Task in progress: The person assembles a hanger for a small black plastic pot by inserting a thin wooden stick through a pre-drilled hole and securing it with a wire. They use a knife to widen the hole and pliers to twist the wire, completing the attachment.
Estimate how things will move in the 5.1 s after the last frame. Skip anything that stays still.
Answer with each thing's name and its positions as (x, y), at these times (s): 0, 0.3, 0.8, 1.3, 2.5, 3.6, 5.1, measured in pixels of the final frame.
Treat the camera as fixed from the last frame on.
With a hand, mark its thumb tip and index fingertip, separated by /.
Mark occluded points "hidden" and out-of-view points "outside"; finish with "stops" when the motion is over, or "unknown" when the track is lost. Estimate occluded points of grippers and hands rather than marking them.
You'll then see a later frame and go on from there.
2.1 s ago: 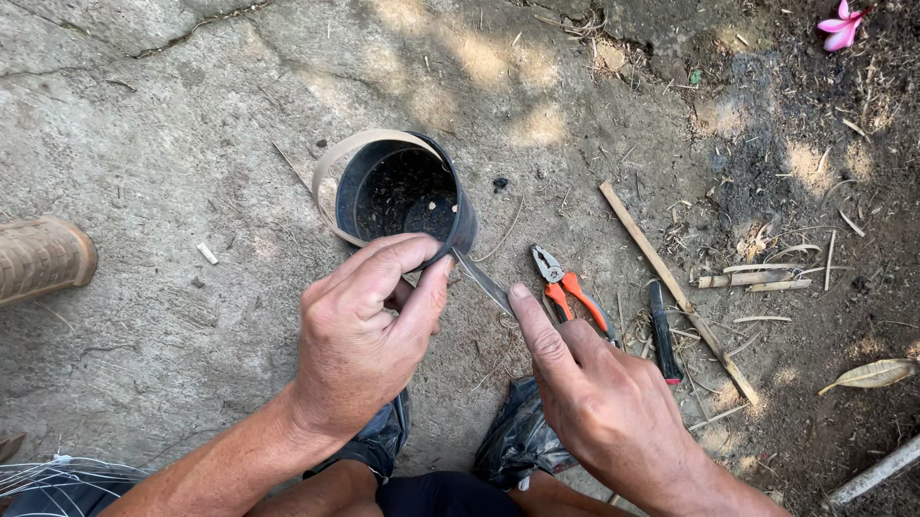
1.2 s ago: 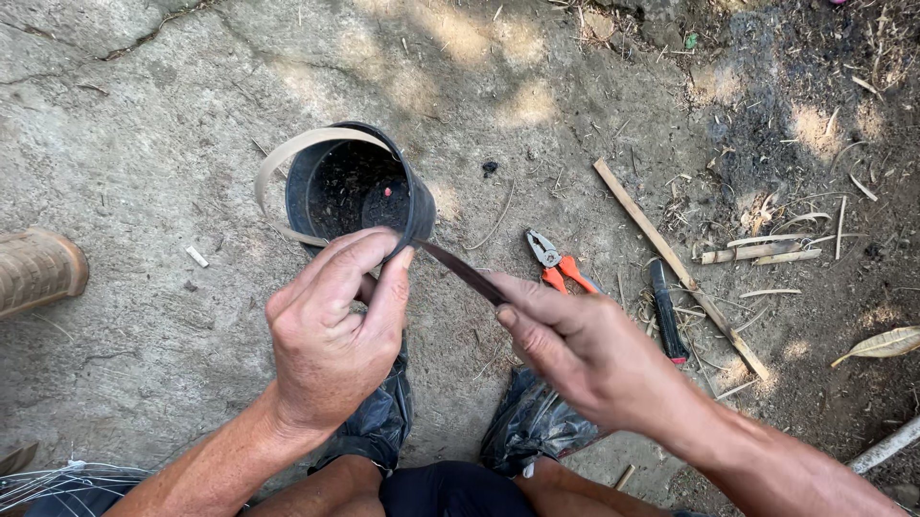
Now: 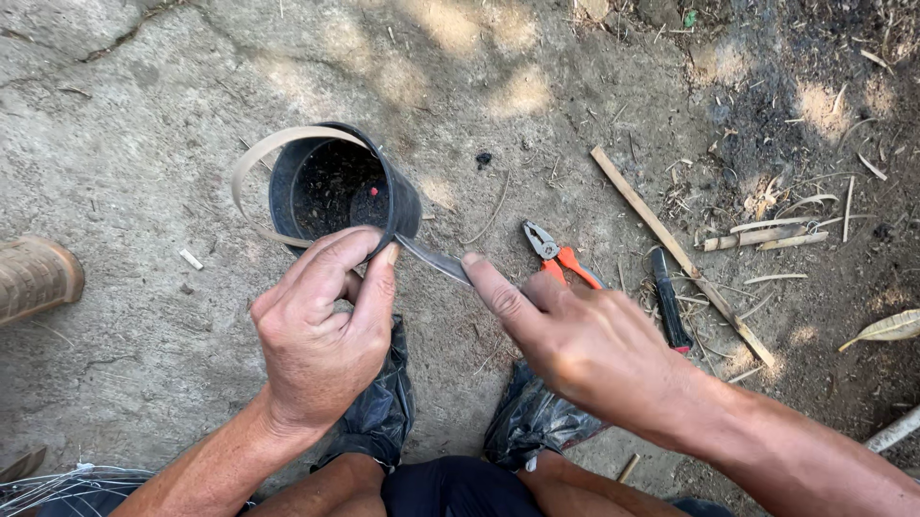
small black plastic pot with bamboo strip handle: (344, 188) (296, 176) (260, 157) (242, 155) (309, 68) (318, 89) (366, 92)
steel knife with black handle: (503, 292) (460, 300) (414, 264) (387, 244) (434, 169) (418, 157) (442, 156)
left hand: (389, 253)/(381, 235) (343, 243)/(334, 228) (304, 215)/(295, 200) (282, 211)/(277, 196) (343, 124)/(336, 109) (344, 133)/(339, 122) (380, 130)/(378, 116)
right hand: (518, 333)/(470, 262) (445, 307)/(412, 282) (405, 289)/(373, 232) (423, 279)/(356, 217) (425, 177)/(405, 147) (426, 188)/(394, 135) (468, 183)/(435, 133)

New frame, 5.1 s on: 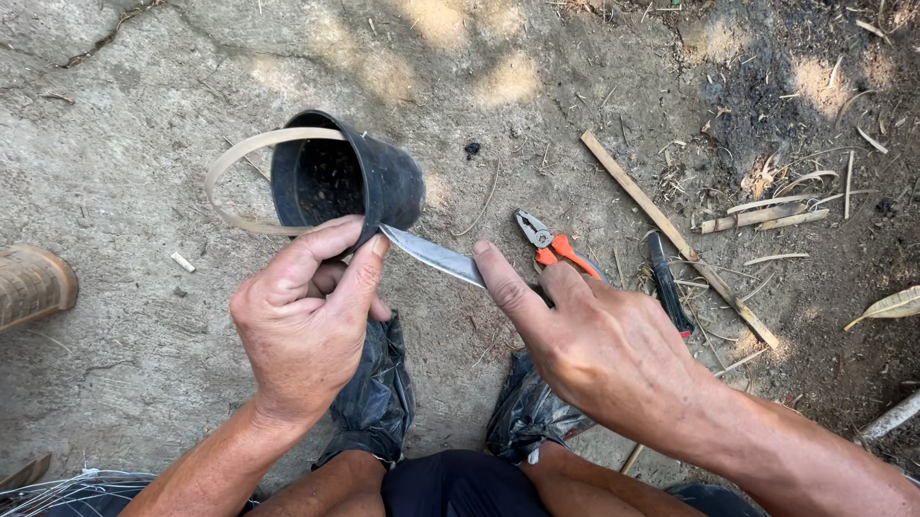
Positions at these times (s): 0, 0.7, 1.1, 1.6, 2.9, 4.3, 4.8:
small black plastic pot with bamboo strip handle: (346, 178) (361, 172) (376, 172) (394, 160) (436, 169) (459, 170) (481, 180)
steel knife with black handle: (494, 281) (490, 273) (505, 279) (510, 248) (527, 249) (539, 242) (552, 243)
left hand: (378, 246)/(371, 220) (397, 237)/(394, 225) (413, 229)/(411, 215) (423, 213)/(422, 200) (457, 215)/(456, 202) (478, 211)/(478, 200) (486, 210)/(480, 195)
right hand: (543, 327)/(481, 244) (506, 309)/(475, 249) (498, 292)/(466, 271) (530, 272)/(501, 219) (536, 270)/(514, 223) (533, 261)/(517, 230) (551, 256)/(541, 225)

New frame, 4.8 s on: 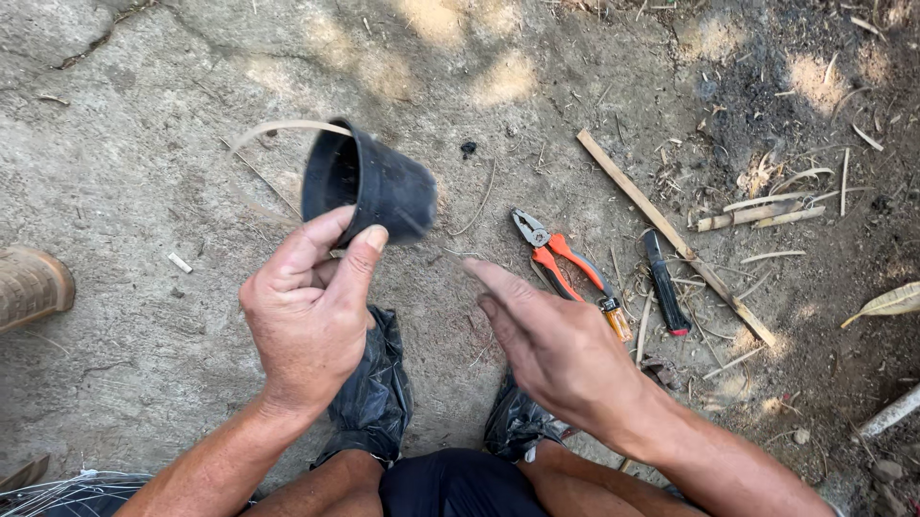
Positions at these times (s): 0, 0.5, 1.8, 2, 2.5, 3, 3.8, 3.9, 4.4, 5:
small black plastic pot with bamboo strip handle: (368, 185) (472, 250) (390, 276) (347, 277) (258, 310) (122, 338) outside outside outside hidden
steel knife with black handle: (492, 290) (544, 238) (529, 362) (519, 393) (519, 448) (515, 486) outside outside outside outside
left hand: (378, 236)/(370, 211) (439, 282)/(438, 252) (389, 349)/(395, 302) (366, 371)/(368, 322) (301, 445)/(292, 369) (242, 497)/(218, 432) outside outside outside outside
right hand: (490, 312)/(473, 261) (470, 321)/(510, 220) (550, 414)/(528, 348) (535, 440)/(508, 374) (535, 502)/(508, 416) outside/(494, 447) outside outside outside outside

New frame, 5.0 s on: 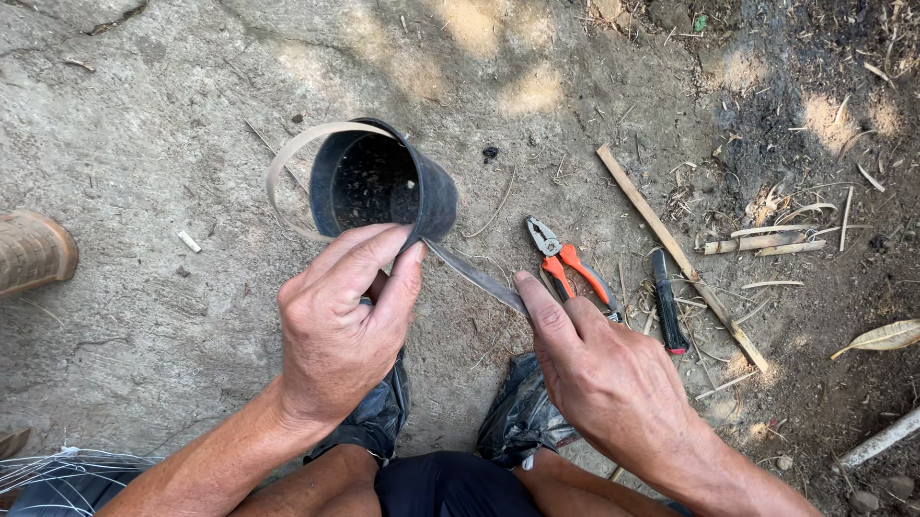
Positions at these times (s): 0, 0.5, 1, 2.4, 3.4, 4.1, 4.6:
small black plastic pot with bamboo strip handle: (382, 184) (387, 170) (431, 201) (394, 197) (402, 167) (419, 176) (442, 181)
steel knife with black handle: (525, 310) (529, 311) (543, 308) (532, 332) (535, 297) (547, 297) (553, 276)
left hand: (419, 252)/(416, 232) (434, 237)/(430, 214) (443, 252)/(440, 235) (430, 260)/(429, 240) (436, 225)/(433, 204) (451, 228)/(448, 208) (469, 230)/(470, 208)
right hand: (541, 347)/(524, 274) (528, 328)/(486, 332) (564, 352)/(544, 272) (530, 354)/(500, 328) (532, 313)/(496, 325) (547, 310)/(510, 314) (584, 301)/(559, 251)

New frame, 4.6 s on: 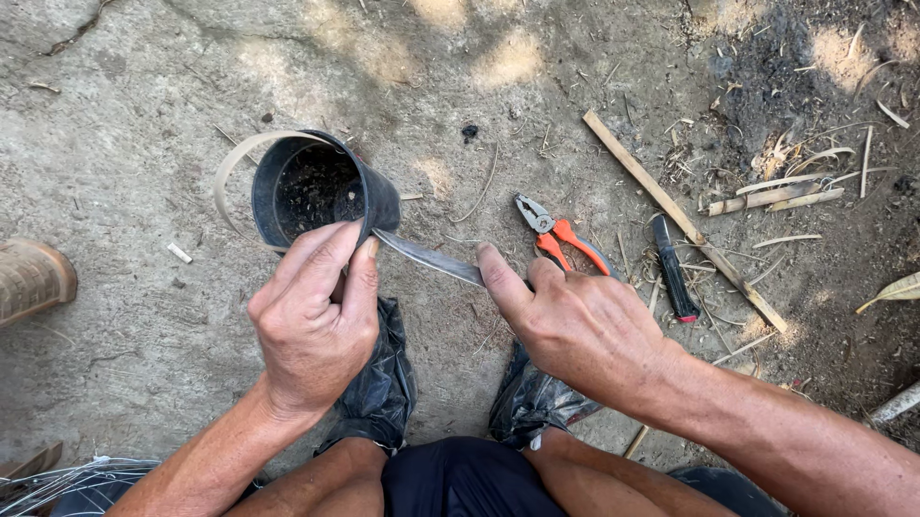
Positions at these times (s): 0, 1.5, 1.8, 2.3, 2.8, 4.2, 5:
small black plastic pot with bamboo strip handle: (325, 192) (393, 186) (402, 189) (412, 199) (415, 214) (423, 226) (430, 229)
steel knife with black handle: (489, 280) (530, 265) (541, 280) (546, 271) (548, 302) (554, 308) (553, 312)
left hand: (369, 243)/(363, 220) (428, 228)/(424, 204) (440, 235)/(439, 211) (448, 245)/(444, 222) (451, 257)/(449, 232) (453, 264)/(452, 241) (461, 271)/(460, 248)
right hand: (526, 304)/(492, 251) (554, 290)/(524, 238) (526, 299)/(508, 303) (569, 297)/(542, 252) (535, 313)/(507, 331) (539, 312)/(518, 325) (543, 320)/(518, 339)

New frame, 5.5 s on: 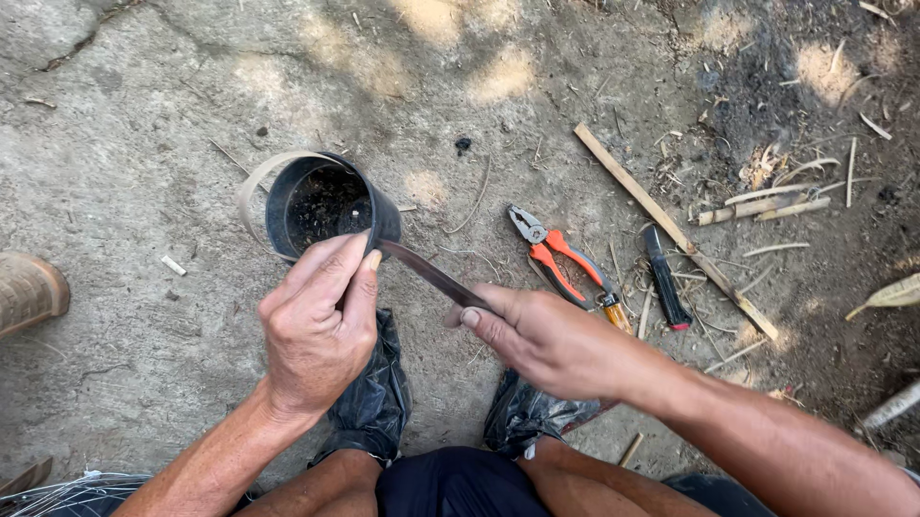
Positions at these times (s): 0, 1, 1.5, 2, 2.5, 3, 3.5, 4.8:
small black plastic pot with bamboo strip handle: (332, 210) (363, 214) (391, 213) (410, 218) (426, 233) (479, 273) (337, 270) (296, 280)
steel knife with black handle: (484, 309) (509, 311) (502, 326) (570, 249) (591, 214) (591, 204) stops
left hand: (373, 255)/(369, 226) (400, 260)/(397, 231) (407, 267)/(397, 250) (399, 271)/(390, 252) (447, 299)/(448, 282) (479, 335)/(457, 294) (388, 304)/(292, 217) (361, 323)/(237, 197)
right hand: (469, 321)/(453, 320) (496, 317)/(488, 283) (506, 339)/(467, 349) (565, 269)/(556, 221) (555, 253)/(571, 196) (493, 330)/(501, 208) (413, 262)/(372, 185) (342, 157)/(348, 151)

